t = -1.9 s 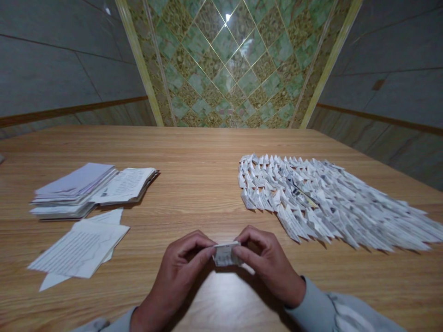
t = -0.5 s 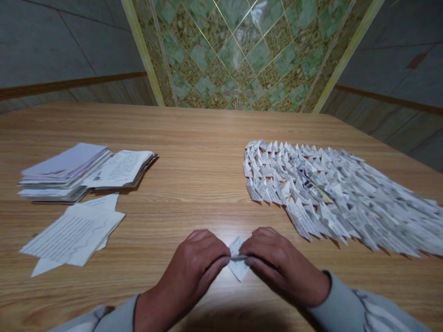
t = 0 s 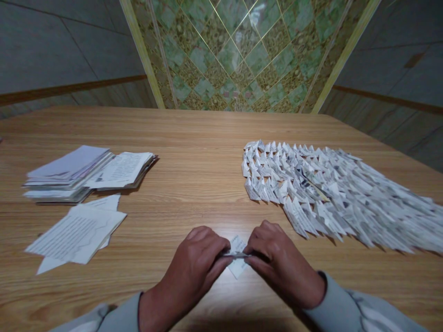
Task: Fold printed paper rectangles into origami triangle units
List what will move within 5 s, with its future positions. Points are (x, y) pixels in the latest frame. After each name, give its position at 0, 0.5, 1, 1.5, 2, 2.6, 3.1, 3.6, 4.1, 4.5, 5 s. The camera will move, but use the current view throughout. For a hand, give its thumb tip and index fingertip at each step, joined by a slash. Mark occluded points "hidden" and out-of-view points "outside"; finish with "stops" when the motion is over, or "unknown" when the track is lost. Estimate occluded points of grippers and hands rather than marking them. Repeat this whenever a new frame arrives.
small folded printed paper: (237, 256) (237, 257) (237, 257) (237, 257) (234, 256) (233, 256) (234, 258) (237, 256) (238, 263) (240, 271) (236, 259)
left hand: (231, 254)/(227, 257) (226, 250)/(228, 249) (228, 249)/(226, 248) (226, 248)/(225, 249) (223, 247)/(223, 249) (228, 249)/(227, 247) (232, 254)/(228, 254) (228, 250)/(226, 258) (233, 256)/(230, 269) (234, 261)/(230, 268) (229, 254)/(225, 260)
right hand: (244, 257)/(248, 260) (249, 260)/(253, 260) (246, 253)/(253, 257) (251, 256)/(253, 253) (237, 269)/(234, 264) (236, 265)/(236, 265) (234, 255)/(239, 256) (237, 249)/(242, 253) (235, 255)/(241, 258) (235, 257)/(241, 263) (245, 243)/(249, 256)

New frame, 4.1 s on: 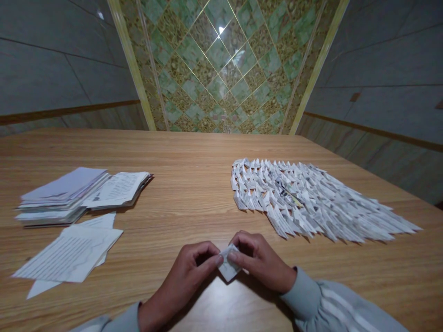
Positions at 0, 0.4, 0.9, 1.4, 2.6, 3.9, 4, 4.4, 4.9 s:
small folded printed paper: (229, 263) (231, 269) (228, 258) (228, 256) (220, 265) (218, 258) (217, 257) (220, 257) (219, 252)
left hand: (225, 256)/(223, 270) (226, 261)/(223, 269) (222, 254)/(218, 262) (223, 256)/(219, 262) (219, 276)/(215, 277) (211, 262)/(203, 267) (211, 262)/(207, 264) (215, 263)/(216, 265) (217, 256)/(218, 261)
right hand: (226, 253)/(232, 259) (226, 254)/(231, 263) (234, 241)/(238, 255) (236, 240)/(237, 250) (225, 266)/(229, 270) (225, 256)/(227, 257) (224, 255)/(226, 258) (222, 256)/(225, 259) (219, 253)/(224, 255)

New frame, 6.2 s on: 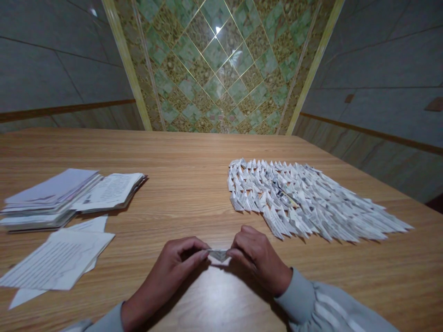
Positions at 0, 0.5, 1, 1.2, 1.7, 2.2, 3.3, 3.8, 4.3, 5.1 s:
small folded printed paper: (219, 255) (218, 257) (217, 250) (210, 247) (213, 250) (215, 251) (214, 254) (214, 254) (213, 255) (212, 260)
left hand: (208, 252)/(210, 261) (209, 253)/(210, 264) (221, 260)/(224, 256) (214, 249)/(220, 262) (211, 248)/(207, 251) (216, 259)/(210, 258) (217, 262)/(213, 252) (217, 264)/(214, 248) (207, 248)/(212, 248) (213, 267)/(214, 260)
right hand: (228, 252)/(234, 260) (224, 260)/(226, 262) (223, 254)/(220, 256) (219, 258)/(209, 248) (216, 262)/(207, 261) (215, 260)/(212, 265) (220, 257)/(212, 243) (220, 259)/(210, 248) (221, 255)/(213, 259) (211, 260)/(212, 260)

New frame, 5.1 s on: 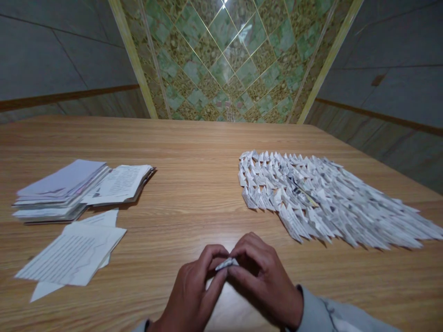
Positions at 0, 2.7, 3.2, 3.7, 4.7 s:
small folded printed paper: (227, 264) (247, 269) (245, 272) (232, 252) (231, 274)
right hand: (227, 265)/(228, 264) (234, 271)/(237, 279) (231, 271)/(235, 279) (236, 252)/(234, 257) (231, 261)/(235, 271)

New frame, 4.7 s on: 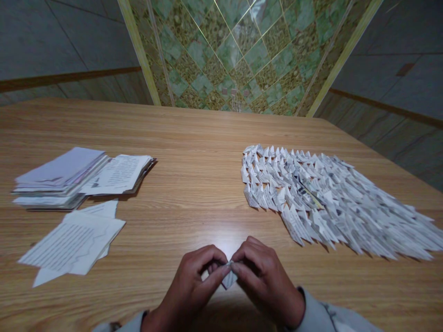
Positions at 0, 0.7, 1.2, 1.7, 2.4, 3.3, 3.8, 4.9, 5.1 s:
small folded printed paper: (228, 275) (228, 273) (232, 267) (228, 271) (229, 275) (228, 264) (228, 268) (230, 257) (229, 257)
left hand: (229, 265)/(226, 275) (226, 265)/(230, 271) (226, 267)/(226, 276) (226, 263)/(225, 274) (230, 269)/(229, 280) (225, 259)/(225, 265) (226, 262)/(227, 268) (215, 249)/(215, 257) (211, 246)/(214, 252)
right hand: (229, 262)/(233, 272) (232, 263)/(235, 270) (231, 263)/(233, 264) (232, 264)/(234, 271) (231, 265)/(234, 273) (238, 255)/(235, 260) (231, 261)/(233, 269) (244, 251)/(245, 263) (249, 245)/(248, 258)

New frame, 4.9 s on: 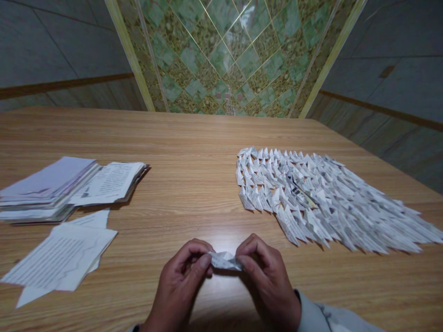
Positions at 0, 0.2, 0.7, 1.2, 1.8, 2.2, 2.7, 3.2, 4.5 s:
small folded printed paper: (225, 262) (225, 261) (221, 257) (228, 257) (224, 264) (222, 265) (222, 258) (220, 255) (277, 228)
left hand: (210, 254)/(211, 262) (206, 251)/(209, 258) (203, 249)/(203, 255) (210, 259)/(206, 261) (216, 262)/(210, 262) (216, 264)/(213, 264) (213, 255)/(210, 253) (211, 246)/(209, 245) (215, 257)/(221, 256)
right hand: (239, 254)/(240, 267) (244, 248)/(244, 261) (243, 257)/(233, 262) (231, 265)/(238, 271) (229, 265)/(236, 268) (223, 269)/(227, 271) (231, 258)/(228, 270) (233, 257)/(223, 264) (280, 240)/(278, 236)

